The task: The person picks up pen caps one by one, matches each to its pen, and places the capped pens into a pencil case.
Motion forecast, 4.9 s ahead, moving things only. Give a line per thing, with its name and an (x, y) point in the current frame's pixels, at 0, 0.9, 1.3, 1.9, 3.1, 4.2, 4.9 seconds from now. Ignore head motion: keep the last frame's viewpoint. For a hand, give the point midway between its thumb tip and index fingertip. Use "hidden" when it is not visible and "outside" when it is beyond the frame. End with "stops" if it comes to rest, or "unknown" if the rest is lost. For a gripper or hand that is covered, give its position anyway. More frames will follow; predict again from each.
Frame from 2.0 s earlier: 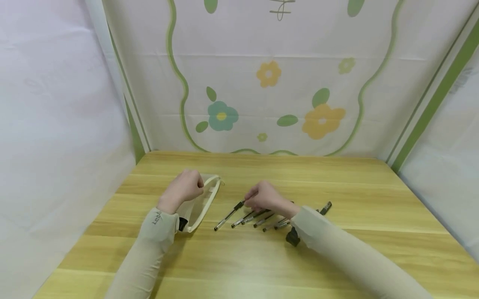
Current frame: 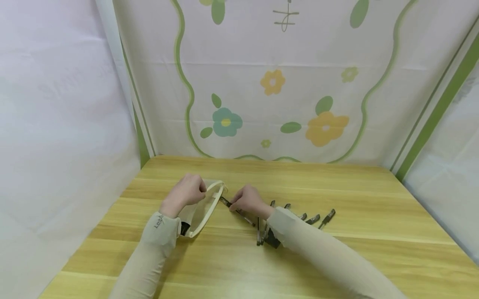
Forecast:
clear pen with black cap: (238, 212) (237, 211) (224, 205) (209, 204) hidden hidden hidden
left hand: (195, 195) (196, 195) (201, 193) stops
right hand: (229, 208) (230, 206) (222, 198) (216, 195) (263, 202) (250, 218) (248, 226)

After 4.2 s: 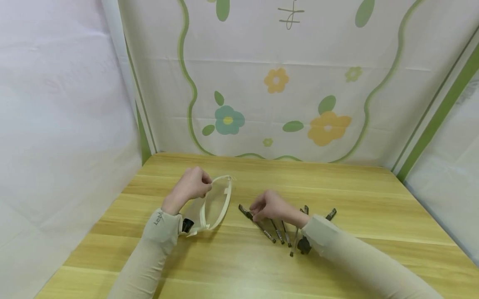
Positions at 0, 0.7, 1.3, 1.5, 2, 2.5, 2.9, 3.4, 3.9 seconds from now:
clear pen with black cap: (257, 223) (256, 225) (254, 220) (253, 217) (245, 209) (226, 204) (218, 203) hidden hidden
right hand: (252, 217) (250, 224) (248, 220) (248, 217) (240, 205) (224, 200) (217, 200) (223, 199) (260, 204)

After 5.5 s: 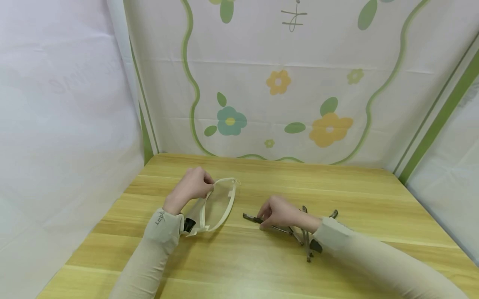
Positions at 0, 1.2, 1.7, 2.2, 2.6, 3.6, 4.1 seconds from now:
clear pen with black cap: (267, 224) (261, 209) (250, 201) (244, 205) (241, 206) (225, 207) (217, 205)
right hand: (259, 226) (255, 205) (246, 195) (241, 199) (239, 199) (225, 201) (217, 201)

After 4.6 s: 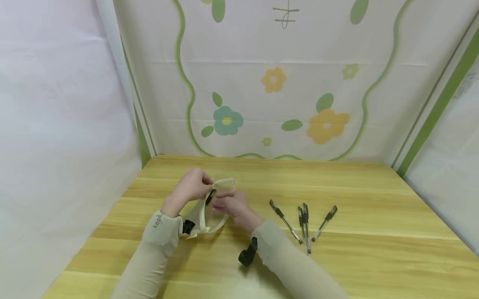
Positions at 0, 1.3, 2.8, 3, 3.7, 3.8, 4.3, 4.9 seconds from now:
right hand: (214, 200) (295, 207) (282, 211) (281, 214) (279, 222) (279, 222) (280, 221) (279, 215)

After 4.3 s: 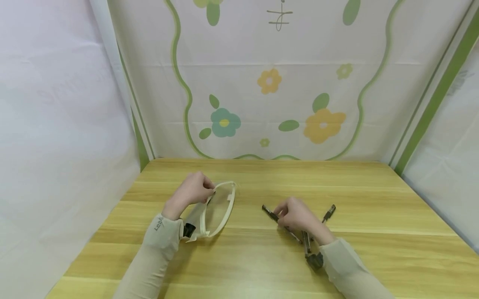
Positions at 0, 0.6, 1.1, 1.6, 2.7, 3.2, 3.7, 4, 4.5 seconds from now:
clear pen with black cap: (281, 224) (280, 218) (279, 212) (268, 216) (239, 213) (223, 206) (207, 209) hidden hidden
right hand: (278, 221) (277, 215) (276, 210) (266, 212) (237, 208) (222, 204) (233, 206) (277, 206) (304, 217)

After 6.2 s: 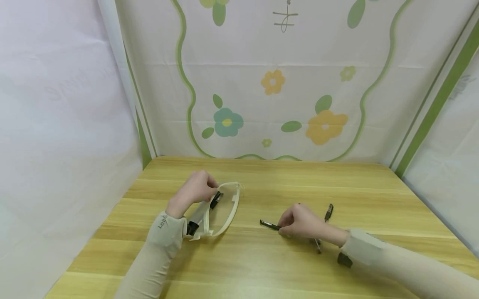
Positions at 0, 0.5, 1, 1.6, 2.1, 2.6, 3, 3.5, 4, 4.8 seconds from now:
clear pen with black cap: (284, 230) (283, 230) (281, 228) (271, 228) (260, 215) (242, 214) (230, 211) (214, 211) hidden hidden
right hand: (280, 233) (277, 232) (274, 229) (264, 228) (254, 211) (238, 211) (228, 208) (222, 215) (227, 210) (297, 200)

